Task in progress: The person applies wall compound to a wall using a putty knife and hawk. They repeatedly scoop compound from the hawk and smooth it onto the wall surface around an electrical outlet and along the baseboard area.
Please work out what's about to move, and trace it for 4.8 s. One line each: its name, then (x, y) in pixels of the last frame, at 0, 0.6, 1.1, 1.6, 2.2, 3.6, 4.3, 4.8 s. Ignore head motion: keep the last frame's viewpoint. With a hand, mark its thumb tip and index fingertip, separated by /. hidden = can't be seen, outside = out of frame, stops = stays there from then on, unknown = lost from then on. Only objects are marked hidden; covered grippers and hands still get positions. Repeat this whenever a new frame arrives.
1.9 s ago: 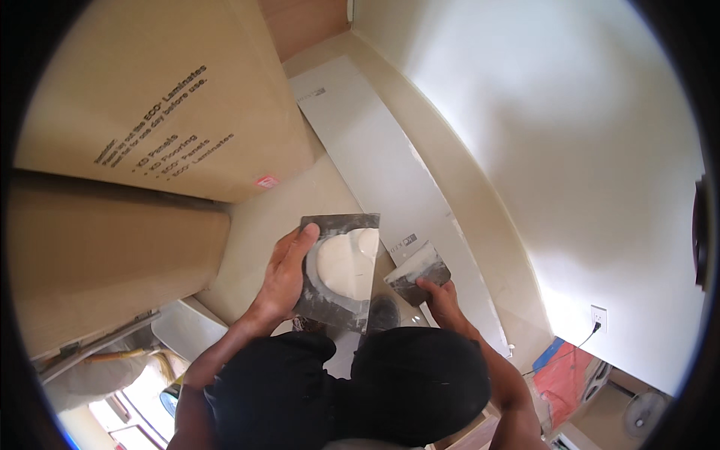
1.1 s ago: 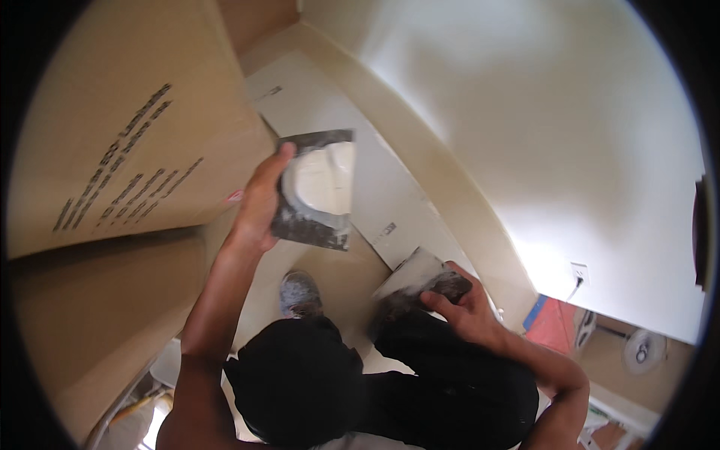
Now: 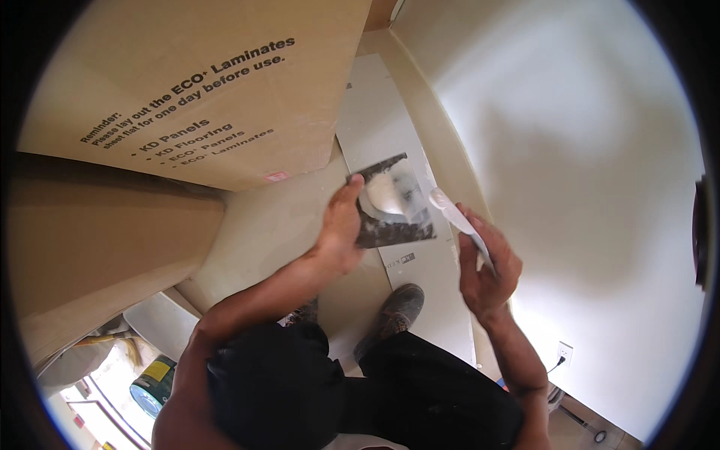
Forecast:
metal hawk plate with compound: (390, 202) (386, 234) (359, 227) (353, 238) (369, 236) (363, 245) (343, 221) (349, 235)
flat metal putty knife: (464, 228) (462, 223) (477, 235) (479, 120) (481, 127) (485, 139) (489, 160) (501, 226)
left hand: (358, 172)/(376, 176) (379, 182)/(395, 182) (334, 177)/(353, 177) (323, 194)/(344, 197) (343, 189)/(362, 194) (335, 196)/(352, 199) (315, 175)/(334, 179) (331, 187)/(350, 191)
right hand: (462, 243)/(465, 220) (457, 251)/(449, 235) (493, 248)/(482, 232) (475, 133)/(473, 125) (476, 138)/(474, 131) (482, 150)/(477, 137) (488, 171)/(481, 157) (495, 239)/(492, 227)

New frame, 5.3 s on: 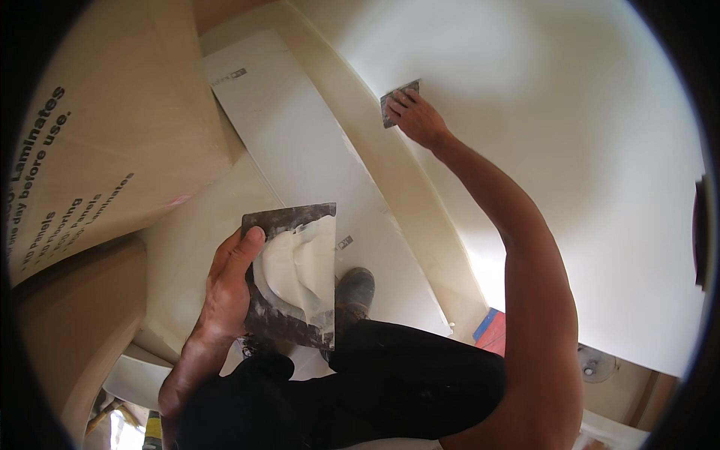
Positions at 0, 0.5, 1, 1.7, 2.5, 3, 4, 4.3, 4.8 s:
metal hawk plate with compound: (291, 274) (310, 282) (300, 281) (302, 284) (281, 244) (239, 220) (244, 227) (314, 181) (295, 75)
flat metal putty knife: (399, 103) (412, 102) (409, 105) (461, 204) (377, 238) (308, 225) (308, 294) (320, 285) (249, 213)
left hand: (250, 228)/(271, 221) (273, 233)/(298, 232) (264, 230)/(290, 228) (273, 236)/(298, 234) (258, 211)/(286, 214) (214, 199)/(241, 192) (206, 182)/(246, 181) (294, 119)/(324, 134) (271, 28)/(284, 55)
right hand: (398, 119)/(390, 107) (410, 116)/(405, 107) (408, 117)/(401, 106) (461, 216)/(454, 203) (381, 256)/(389, 243) (317, 254)/(312, 223) (314, 284)/(312, 259) (318, 259)/(303, 246) (215, 203)/(221, 178)

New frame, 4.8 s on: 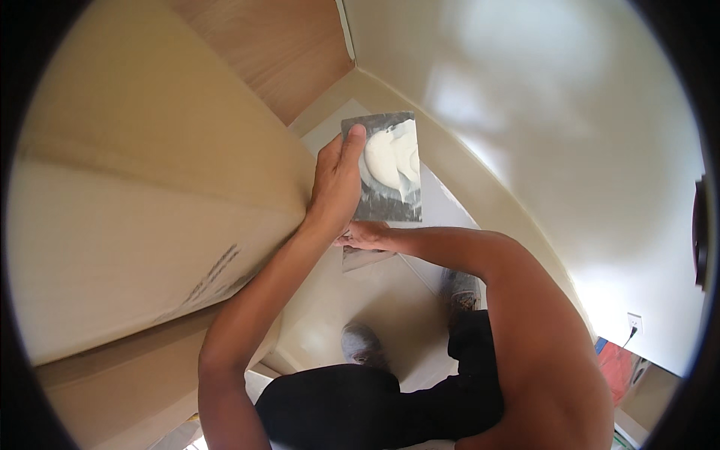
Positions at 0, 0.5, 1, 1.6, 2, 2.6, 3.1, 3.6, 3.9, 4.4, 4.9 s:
metal hawk plate with compound: (385, 166) (381, 176) (373, 178) (359, 289) (349, 288) (362, 274) (354, 292) (362, 265) (359, 271) (367, 278) (334, 321)
flat metal putty knife: (366, 254) (358, 248) (360, 239) (427, 265) (428, 258) (416, 241) (391, 270) (423, 271) (431, 243) (411, 265) (406, 124)
left hand: (351, 131)/(370, 144) (361, 125)/(379, 144) (345, 132)/(365, 145) (320, 265)/(347, 254) (305, 267)/(335, 254) (323, 255)/(344, 245) (328, 271)/(336, 261) (328, 268)/(341, 255) (316, 266)/(331, 245) (336, 261)/(329, 241) (301, 309)/(301, 294)
right hand: (334, 249)/(336, 226) (327, 238)/(318, 215) (326, 226)/(312, 205) (413, 259)/(410, 256) (425, 251)/(417, 251) (432, 245)/(408, 251) (413, 282)/(388, 288) (437, 268)/(405, 269) (440, 246)/(410, 245) (431, 279)/(410, 285) (417, 130)/(402, 128)

